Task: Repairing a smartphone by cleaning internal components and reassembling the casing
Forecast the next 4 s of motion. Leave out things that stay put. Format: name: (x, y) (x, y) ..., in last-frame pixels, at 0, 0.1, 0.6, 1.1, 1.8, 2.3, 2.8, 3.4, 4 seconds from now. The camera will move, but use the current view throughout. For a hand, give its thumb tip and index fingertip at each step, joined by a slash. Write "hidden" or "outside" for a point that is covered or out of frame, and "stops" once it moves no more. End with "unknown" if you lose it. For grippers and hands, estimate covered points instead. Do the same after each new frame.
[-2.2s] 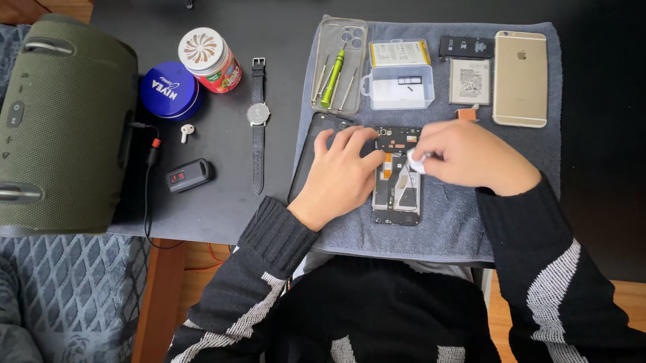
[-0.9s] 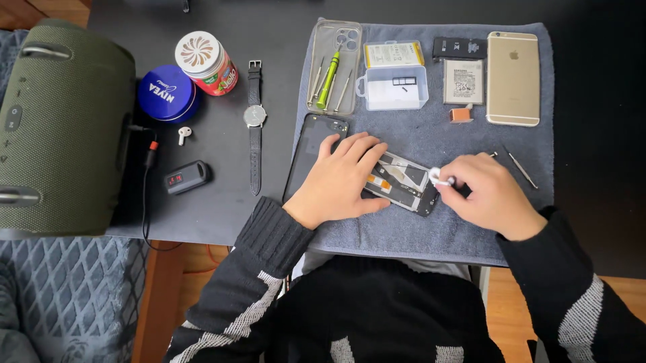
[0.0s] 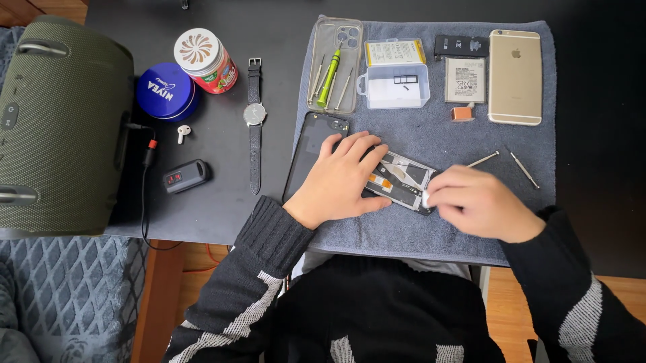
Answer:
crumpled white cleaning wipe: (426, 199) (427, 197) (429, 202) (434, 187) (433, 193) (447, 170) (447, 169) (436, 177) (431, 177)
right hand: (438, 198)/(430, 207) (438, 197)/(430, 206) (439, 200)/(435, 212) (434, 188)/(430, 189) (433, 197)/(430, 200) (449, 171)/(445, 174) (450, 170)/(447, 172) (447, 176)/(439, 181) (441, 176)/(440, 180)

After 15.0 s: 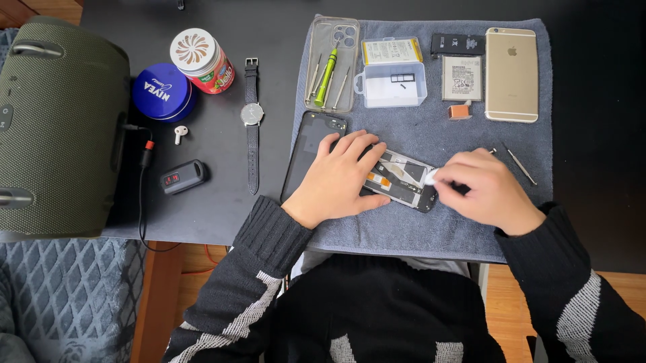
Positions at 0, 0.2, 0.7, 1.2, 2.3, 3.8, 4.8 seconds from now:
opened black smartphone body: (394, 176) (394, 176) (393, 177) (394, 178) (394, 177) (396, 207) (392, 195)
crumpled white cleaning wipe: (431, 177) (429, 182) (431, 178) (434, 173) (425, 189) (421, 171) (379, 154)
left hand: (387, 201)/(383, 147) (387, 202)/(383, 148) (387, 202)/(383, 148) (386, 202)/(383, 147) (387, 202)/(383, 147) (377, 192)/(380, 147) (373, 172)/(362, 151)
right hand: (439, 179)/(440, 188) (436, 186)/(437, 191) (439, 181)/(438, 188) (441, 176)/(442, 184) (431, 194)/(429, 200) (433, 172)/(431, 171) (386, 153)/(391, 158)

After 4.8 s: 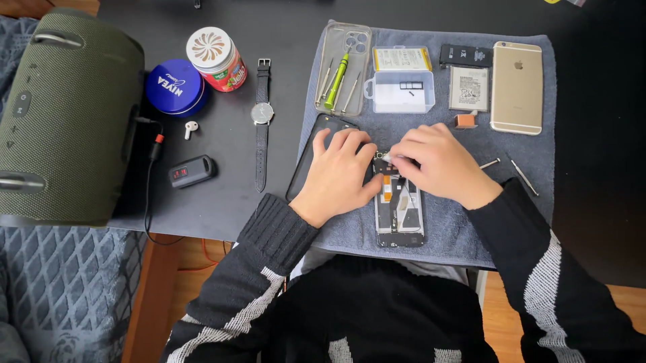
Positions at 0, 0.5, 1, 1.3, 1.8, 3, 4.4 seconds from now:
crumpled white cleaning wipe: (388, 157) (379, 158) (377, 165) (378, 163) (381, 164) (383, 161) (427, 138)
right hand: (395, 157)/(399, 163) (387, 158)/(392, 165) (385, 163)/(389, 169) (386, 161)/(391, 169) (388, 163)/(393, 171) (390, 161)/(393, 167) (443, 101)/(437, 86)

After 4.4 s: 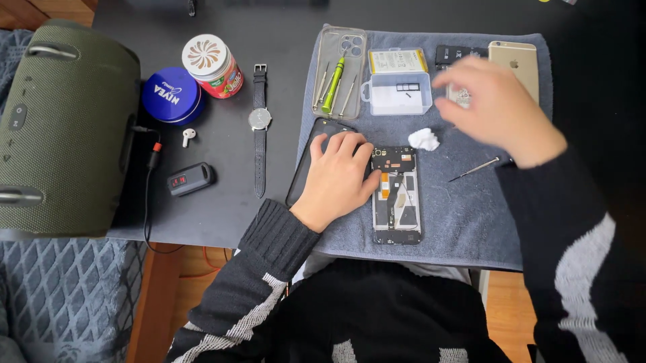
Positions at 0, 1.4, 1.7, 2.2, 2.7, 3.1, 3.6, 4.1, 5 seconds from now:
white battery with yellow edges: (398, 61) (400, 53) (430, 157) (406, 193) (399, 201) (397, 206) (398, 206) (396, 206) hidden
black phone back cover: (308, 161) (308, 161) (308, 161) (308, 161) (308, 161) (308, 161) (308, 161) (328, 154) (427, 195)
left hand: (376, 169)/(367, 155) (392, 148)/(383, 110) (374, 140)/(378, 117) (398, 186)/(408, 158) (391, 193)/(394, 172) (385, 199)/(387, 178) (383, 198)/(388, 181) (348, 178)/(338, 159) (393, 205)/(403, 166)
right hand: (439, 102)/(433, 87) (418, 51)/(422, 55) (445, 160)/(458, 172) (432, 181)/(424, 183) (424, 188)/(415, 179) (418, 194)/(410, 186) (417, 194)/(413, 194) (433, 177)/(430, 179) (446, 179)/(443, 133)

